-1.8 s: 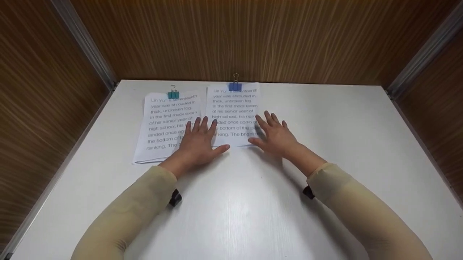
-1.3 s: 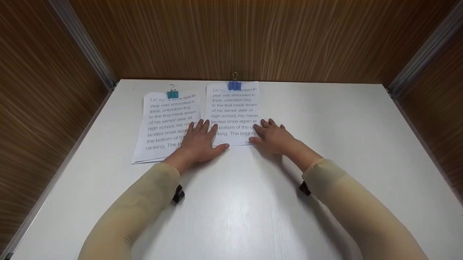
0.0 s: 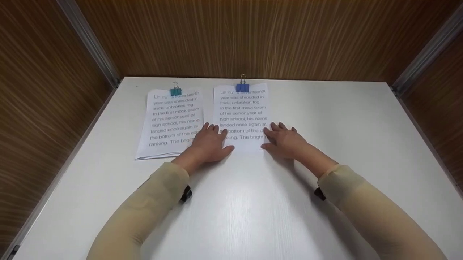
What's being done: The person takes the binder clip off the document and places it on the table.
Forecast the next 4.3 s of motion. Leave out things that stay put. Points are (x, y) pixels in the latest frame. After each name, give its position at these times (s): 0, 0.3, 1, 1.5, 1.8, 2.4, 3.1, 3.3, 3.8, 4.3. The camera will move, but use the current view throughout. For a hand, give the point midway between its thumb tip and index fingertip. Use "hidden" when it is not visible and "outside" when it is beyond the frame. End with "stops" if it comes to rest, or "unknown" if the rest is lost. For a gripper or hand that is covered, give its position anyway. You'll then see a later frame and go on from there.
stack of printed white pages: (242, 117) (246, 120) (253, 127) (258, 133) (260, 137) (264, 144) (267, 153) stops
blue binder clip: (242, 87) (247, 89) (253, 95) (258, 100) (260, 103) (265, 108) (268, 115) stops
left hand: (233, 136) (237, 139) (244, 148) (248, 154) (251, 159) (254, 169) (258, 179) stops

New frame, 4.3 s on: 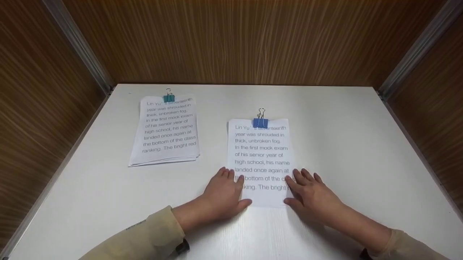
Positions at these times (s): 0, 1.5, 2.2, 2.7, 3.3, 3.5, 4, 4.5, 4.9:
stack of printed white pages: (260, 160) (260, 160) (260, 160) (260, 160) (263, 160) (265, 160) (269, 166) stops
blue binder clip: (260, 123) (260, 123) (260, 122) (260, 122) (267, 120) (271, 120) (278, 123) stops
left hand: (251, 186) (243, 129) (245, 123) (244, 122) (246, 121) (249, 121) (254, 123) stops

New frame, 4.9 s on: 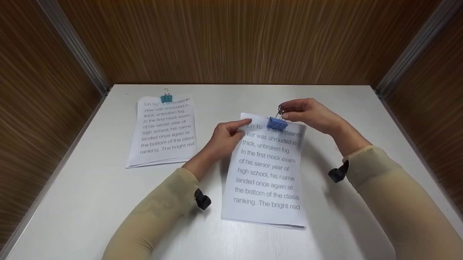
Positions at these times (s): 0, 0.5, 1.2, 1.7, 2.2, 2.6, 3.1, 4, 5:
blue binder clip: (277, 123) (285, 113) (329, 113) (342, 121) (346, 129) stops
left hand: (252, 125) (252, 125) (249, 125) (248, 125) (248, 125) (249, 125) (248, 125) (246, 129) (249, 171)
right hand: (284, 110) (295, 98) (341, 101) (353, 110) (360, 118) (361, 119) (359, 118) (338, 116) (289, 175)

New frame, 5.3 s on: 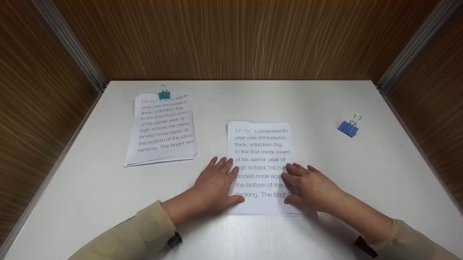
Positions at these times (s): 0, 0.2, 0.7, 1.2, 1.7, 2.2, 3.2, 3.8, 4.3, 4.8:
stack of printed white pages: (264, 165) (264, 165) (272, 161) (283, 155) (293, 150) (298, 147) (305, 141) stops
left hand: (245, 180) (245, 180) (253, 174) (265, 167) (275, 162) (282, 159) (290, 153) (292, 151) (284, 150) (225, 141)
right hand: (288, 185) (288, 186) (296, 180) (305, 176) (314, 172) (320, 169) (327, 162) (327, 159) (328, 159) (314, 148)

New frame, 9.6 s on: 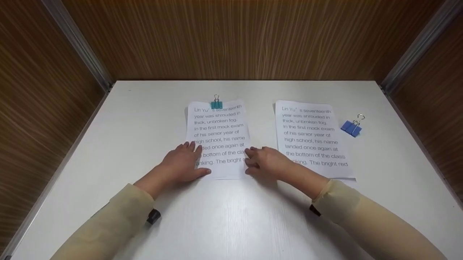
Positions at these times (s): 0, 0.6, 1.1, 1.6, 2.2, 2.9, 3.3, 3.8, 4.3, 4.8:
printed pages with teal binder clip: (218, 139) (227, 145) (233, 149) (236, 154) stops
left hand: (209, 156) (218, 163) (223, 168) (227, 173) (219, 134) (215, 120) (218, 122) (222, 120) (223, 116) (222, 112)
right hand: (255, 169) (265, 178) (270, 183) (274, 188) (274, 187) (272, 186) stops

